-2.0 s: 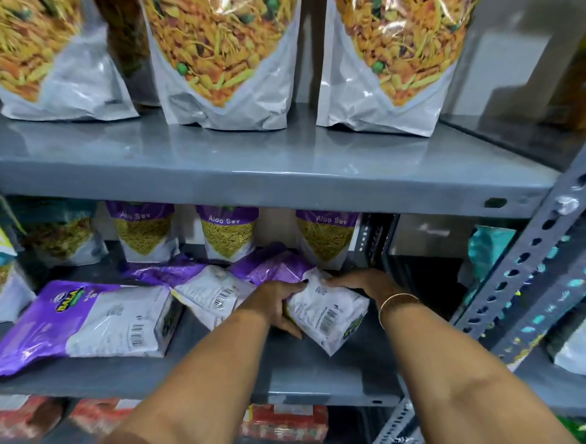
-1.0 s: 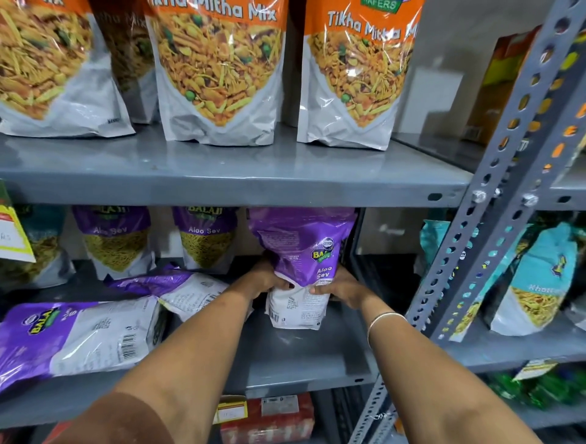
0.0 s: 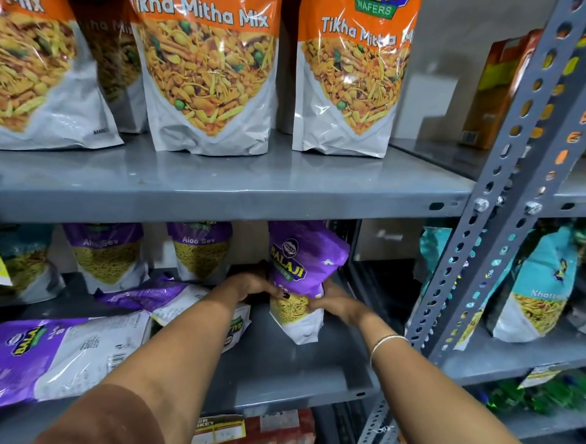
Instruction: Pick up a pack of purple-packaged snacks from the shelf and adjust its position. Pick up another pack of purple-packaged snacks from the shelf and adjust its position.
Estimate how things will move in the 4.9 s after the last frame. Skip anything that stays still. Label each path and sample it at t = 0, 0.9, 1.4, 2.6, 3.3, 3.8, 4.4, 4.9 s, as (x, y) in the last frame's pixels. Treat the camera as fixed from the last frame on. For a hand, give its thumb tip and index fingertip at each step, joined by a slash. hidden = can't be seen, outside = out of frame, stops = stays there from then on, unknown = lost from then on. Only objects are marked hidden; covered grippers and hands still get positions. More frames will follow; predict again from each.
purple Aloo Sev snack pack: (302, 279) (303, 273) (307, 286) (321, 301) stops
purple Aloo Sev snack pack: (174, 302) (174, 302) (174, 302) (192, 317) (194, 313) (180, 304) (200, 283) (196, 283)
left hand: (281, 301)/(277, 278) (280, 302)/(275, 284) (280, 325)/(281, 294) (171, 302)/(160, 302) (197, 301)/(197, 309) (191, 319)/(164, 311) (169, 319)/(172, 281) (168, 326)/(179, 292)
right hand: (310, 311)/(306, 282) (302, 301)/(303, 288) (306, 314)/(310, 298) (230, 338)/(238, 357) (204, 290)/(224, 299) (176, 324)/(220, 306) (197, 323)/(218, 306) (215, 317)/(227, 295)

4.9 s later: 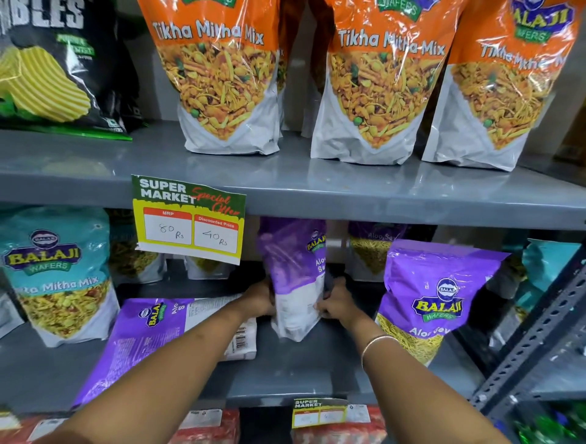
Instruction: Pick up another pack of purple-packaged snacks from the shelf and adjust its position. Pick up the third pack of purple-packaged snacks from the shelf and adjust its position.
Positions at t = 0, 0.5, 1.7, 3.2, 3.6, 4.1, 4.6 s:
purple Aloo Sev snack pack: (295, 276) (295, 278) (298, 279) (305, 309) (308, 304) stops
purple Aloo Sev snack pack: (165, 337) (165, 337) (165, 337) (165, 337) (165, 337) (183, 333) (192, 320)
left hand: (278, 313)/(280, 283) (300, 304)/(275, 266) (292, 310)/(276, 283) (288, 332)/(272, 303) (264, 306)/(244, 299) (212, 332)/(200, 352) (194, 323)/(201, 339)
right hand: (312, 309)/(321, 289) (292, 316)/(309, 292) (306, 290)/(308, 283) (314, 315)/(318, 308) (302, 364)/(325, 402) (220, 304)/(220, 312) (196, 307)/(232, 290)

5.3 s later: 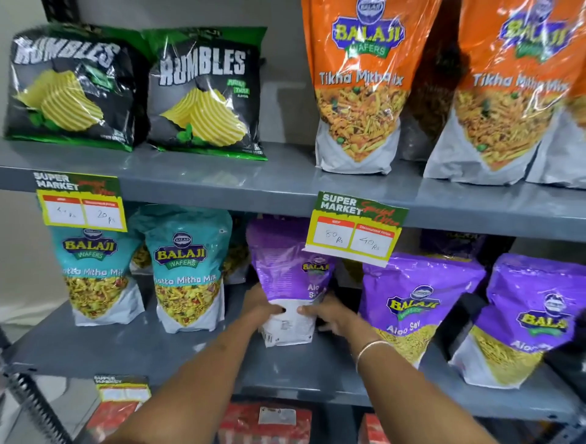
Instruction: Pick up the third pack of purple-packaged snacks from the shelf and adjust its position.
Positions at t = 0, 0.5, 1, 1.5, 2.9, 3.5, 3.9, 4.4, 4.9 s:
purple Aloo Sev snack pack: (289, 282) (285, 279) (286, 282) (292, 277) (269, 300) (268, 300) (286, 302) stops
left hand: (286, 310)/(278, 291) (273, 320)/(278, 297) (287, 306)/(271, 281) (278, 301)/(266, 274) (240, 314)/(242, 294) (242, 313)/(245, 288) (265, 326)/(264, 297) (246, 292)/(245, 287) (239, 308)/(243, 299)
right hand: (298, 312)/(301, 304) (295, 306)/(310, 294) (278, 324)/(301, 297) (302, 311)/(303, 285) (283, 316)/(300, 290) (290, 326)/(302, 298) (300, 326)/(317, 303) (323, 311)/(324, 310) (324, 307)/(325, 299)

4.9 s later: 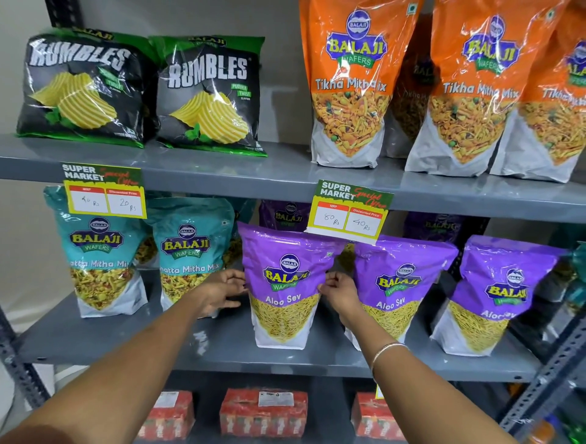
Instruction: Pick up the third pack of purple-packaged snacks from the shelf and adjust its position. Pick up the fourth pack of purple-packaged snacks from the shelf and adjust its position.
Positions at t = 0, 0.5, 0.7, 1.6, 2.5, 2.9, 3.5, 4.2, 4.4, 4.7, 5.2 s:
purple Aloo Sev snack pack: (397, 288) (397, 288) (397, 288) (381, 291) (389, 288) (387, 290) (380, 288) stops
left hand: (243, 293)/(247, 283) (239, 298)/(242, 297) (236, 325)/(234, 332) (375, 316)/(351, 290) (363, 260)/(364, 255) (360, 258)/(357, 261) (482, 318)/(456, 301) (470, 317)/(466, 307) (463, 296)/(467, 303) (461, 296)/(477, 308) (454, 294)/(453, 303)
right hand: (319, 291)/(321, 282) (328, 286)/(327, 284) (331, 311)/(332, 307) (389, 326)/(395, 303) (423, 235)/(420, 244) (436, 238)/(436, 236) (513, 311)/(530, 300) (517, 311)/(512, 300) (536, 286)/(518, 289) (521, 314)/(509, 307) (515, 325)/(508, 314)

